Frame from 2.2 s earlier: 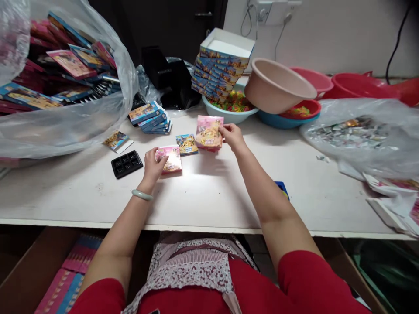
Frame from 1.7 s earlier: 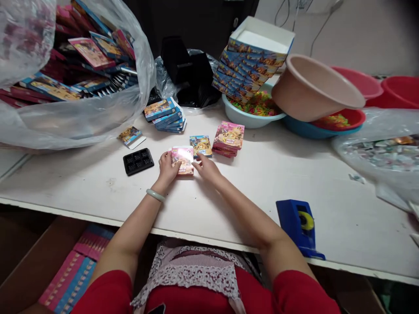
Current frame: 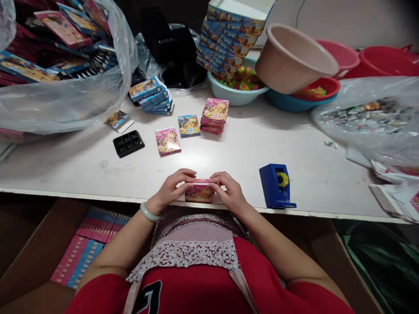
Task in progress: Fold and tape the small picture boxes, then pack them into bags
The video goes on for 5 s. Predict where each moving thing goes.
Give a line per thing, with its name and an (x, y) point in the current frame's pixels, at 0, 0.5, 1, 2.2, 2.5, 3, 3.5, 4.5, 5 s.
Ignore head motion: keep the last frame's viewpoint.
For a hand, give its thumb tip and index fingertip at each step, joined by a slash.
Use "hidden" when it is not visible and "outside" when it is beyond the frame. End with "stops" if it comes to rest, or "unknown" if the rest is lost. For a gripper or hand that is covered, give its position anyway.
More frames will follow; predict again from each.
pink picture box: (200, 191) (201, 189) (217, 183) (221, 182) (208, 154) (220, 105) stops
pink picture box: (168, 141) (168, 141) (168, 141) (168, 141) (168, 141) (167, 141) (183, 166) (194, 190) (192, 187)
left hand: (192, 183)/(195, 182) (196, 180)/(192, 180) (206, 178)/(204, 174) (216, 186)/(228, 179) (180, 144)/(179, 139) (163, 138)/(158, 136) (175, 168)/(171, 152) (186, 180)/(189, 180) (186, 182)/(188, 177)
right hand: (210, 184)/(208, 184) (210, 186)/(206, 182) (291, 200)/(290, 198) (219, 182)/(222, 167) (218, 149)/(219, 146) (197, 120)/(199, 118) (190, 164)/(192, 147) (201, 180)/(201, 182) (216, 187)/(212, 179)

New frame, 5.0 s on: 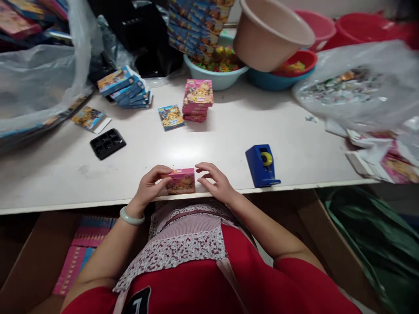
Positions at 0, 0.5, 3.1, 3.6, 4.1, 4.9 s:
pink picture box: (181, 181) (200, 168) (202, 90) stops
stack of blue picture boxes: (125, 88) (125, 88) (132, 98) (150, 154) hidden hidden
blue picture box: hidden hidden hidden hidden (157, 169) (191, 178)
blue picture box: hidden hidden hidden hidden (136, 163) (155, 164)
left hand: (173, 176)/(174, 171) (193, 169)/(194, 163) (124, 112)/(122, 83) (132, 155)/(138, 139) (128, 169)/(116, 163) (180, 167)/(180, 165)
right hand: (203, 177)/(198, 169) (275, 176)/(273, 176) (134, 106)/(139, 113) (167, 168)/(163, 148) (159, 164)/(155, 145) (203, 165)/(199, 161)

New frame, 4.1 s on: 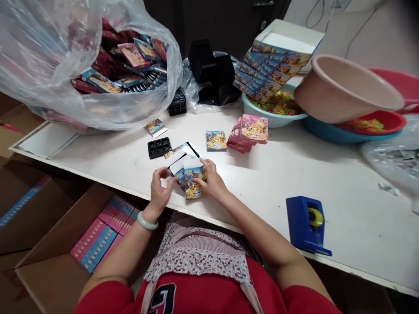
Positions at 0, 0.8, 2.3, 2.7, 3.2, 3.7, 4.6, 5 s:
blue picture box: (194, 181) (222, 201) (233, 198) (234, 199) (235, 202) (237, 205) (218, 136) (218, 136)
blue picture box: (179, 170) (195, 177) (195, 177) (195, 177) (195, 177) (195, 177) (195, 177) (192, 182)
left hand: (173, 174)/(166, 165) (217, 188)/(217, 186) (230, 197)/(233, 194) (231, 198)/(235, 194) (232, 201)/(237, 196) (236, 206)/(252, 199) unknown
right hand: (196, 177)/(198, 159) (240, 194)/(235, 189) (324, 242)/(321, 240) (327, 243)/(320, 240) (314, 251)/(311, 258) (242, 202)/(242, 188) (206, 178)/(204, 171) (199, 177)/(198, 164)

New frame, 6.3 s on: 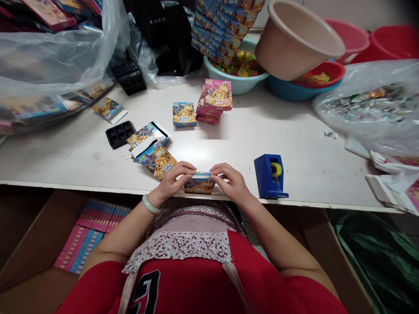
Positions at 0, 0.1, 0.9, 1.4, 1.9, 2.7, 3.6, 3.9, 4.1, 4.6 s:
blue picture box: (200, 182) (199, 182) (213, 171) (214, 172) (212, 174) (182, 111) stops
blue picture box: (156, 160) (156, 160) (156, 160) (156, 160) (156, 160) (156, 160) (189, 175) (193, 178) (195, 179) (193, 181)
left hand: (191, 176)/(195, 175) (190, 182)/(196, 178) (200, 173)/(205, 165) (201, 171)/(206, 166) (205, 175)/(216, 165) (176, 95)/(175, 88) (180, 170)/(179, 163) (182, 165)/(183, 161) (188, 174)/(187, 172) (185, 179)/(191, 175)
right hand: (209, 176)/(209, 176) (210, 183)/(208, 181) (282, 186)/(279, 188) (278, 198)/(277, 203) (211, 172)/(209, 161) (178, 161)/(174, 153) (201, 170)/(197, 160) (204, 165)/(204, 160) (203, 174)/(205, 171) (204, 178)/(202, 177)

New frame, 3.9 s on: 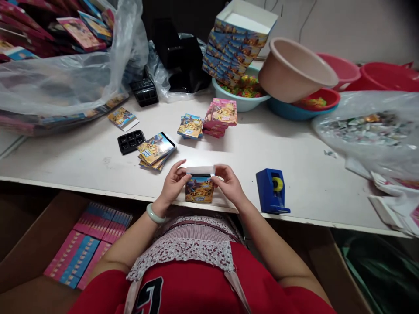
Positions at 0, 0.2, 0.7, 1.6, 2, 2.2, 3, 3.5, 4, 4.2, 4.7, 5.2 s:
blue picture box: (200, 187) (202, 188) (200, 190) (211, 179) (217, 178) (216, 178) (214, 179) (190, 122) stops
blue picture box: (155, 147) (155, 147) (155, 147) (155, 147) (155, 147) (155, 147) (155, 147) (155, 147) (157, 146) (157, 153) (199, 184) (199, 186)
left hand: (190, 174)/(191, 170) (196, 183)/(195, 180) (193, 188)/(199, 184) (200, 179)/(202, 173) (205, 178)/(212, 173) (205, 179)/(212, 172) (209, 182)/(219, 176) (185, 109)/(187, 107) (156, 148)/(151, 143) (153, 151)/(151, 146) (192, 183)/(195, 170) (191, 177)/(193, 174)
right hand: (211, 176)/(211, 171) (210, 184)/(211, 181) (211, 188)/(209, 187) (251, 192)/(248, 184) (285, 200)/(283, 203) (289, 208)/(286, 212) (212, 176)/(214, 161) (211, 173)/(208, 168) (183, 166)/(183, 159) (172, 152)/(178, 144) (214, 177)/(210, 177) (211, 181)/(211, 177)

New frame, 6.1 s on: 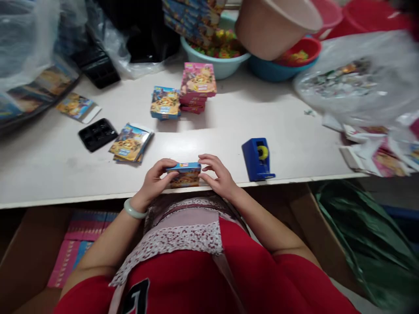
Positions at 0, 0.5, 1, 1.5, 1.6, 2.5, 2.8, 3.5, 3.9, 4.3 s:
blue picture box: (184, 174) (207, 165) (205, 167) (199, 167) (194, 167) (165, 97) stops
blue picture box: (131, 141) (131, 141) (131, 141) (131, 141) (131, 141) (129, 144) (147, 155) (180, 175) stops
left hand: (178, 172)/(177, 165) (188, 165)/(189, 159) (191, 167)/(192, 162) (192, 172)/(204, 161) (190, 166)/(198, 157) (126, 139)/(120, 138) (141, 154)/(134, 143) (174, 167)/(172, 163) (174, 171)/(174, 171) (174, 172)/(175, 166)
right hand: (203, 172)/(200, 165) (270, 170)/(267, 170) (260, 180)/(258, 186) (198, 162)/(196, 146) (197, 161)/(197, 143) (162, 159)/(161, 150) (157, 144)/(164, 132) (191, 165)/(193, 162) (190, 169)/(190, 170) (196, 171)/(192, 167)

